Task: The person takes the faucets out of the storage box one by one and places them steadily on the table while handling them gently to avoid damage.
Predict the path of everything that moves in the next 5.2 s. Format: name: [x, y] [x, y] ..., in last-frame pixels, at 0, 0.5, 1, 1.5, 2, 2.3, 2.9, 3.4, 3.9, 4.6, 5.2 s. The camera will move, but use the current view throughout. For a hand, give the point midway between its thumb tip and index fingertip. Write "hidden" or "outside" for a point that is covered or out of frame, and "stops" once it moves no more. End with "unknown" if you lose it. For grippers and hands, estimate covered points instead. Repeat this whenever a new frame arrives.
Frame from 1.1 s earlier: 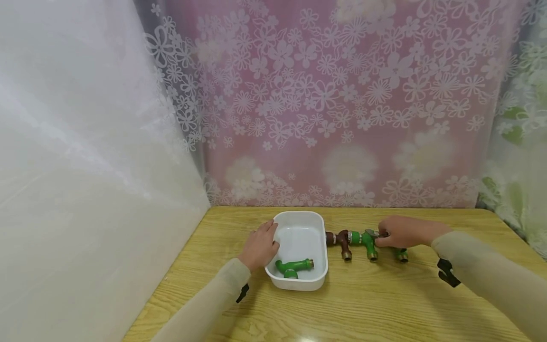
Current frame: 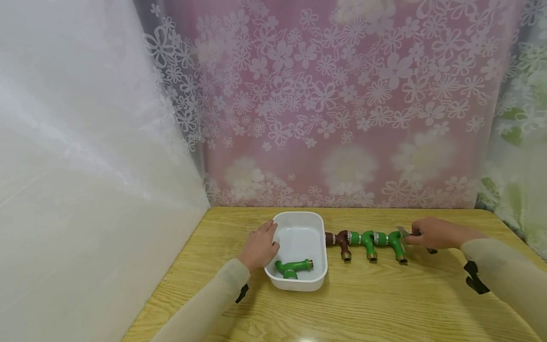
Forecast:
right hand: [415, 242] [422, 244] [421, 247] [417, 247] [414, 244] [412, 239] [378, 237] [349, 241] [321, 247] [297, 261] [292, 271]

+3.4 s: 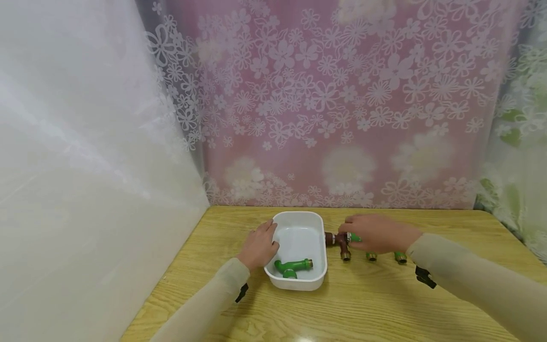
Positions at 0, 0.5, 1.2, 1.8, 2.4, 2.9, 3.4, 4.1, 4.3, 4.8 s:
green faucet: [292, 267] [292, 267] [292, 267] [290, 267] [291, 269] [295, 269] [295, 264] [312, 251] [319, 248] [339, 241]
right hand: [349, 241] [321, 246] [296, 260] [292, 271] [294, 272] [296, 271] [295, 264] [311, 254] [320, 251] [339, 243]

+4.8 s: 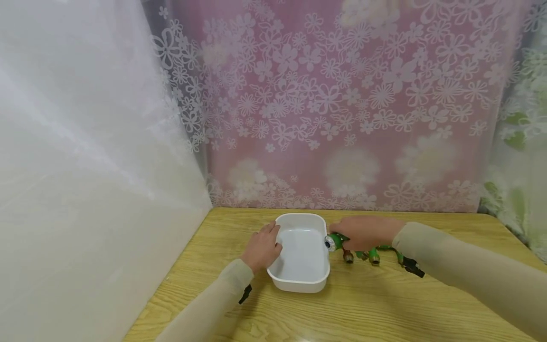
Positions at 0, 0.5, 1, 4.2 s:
green faucet: [342, 243] [369, 237] [395, 235] [449, 242]
right hand: [342, 245] [366, 237] [393, 236] [447, 238]

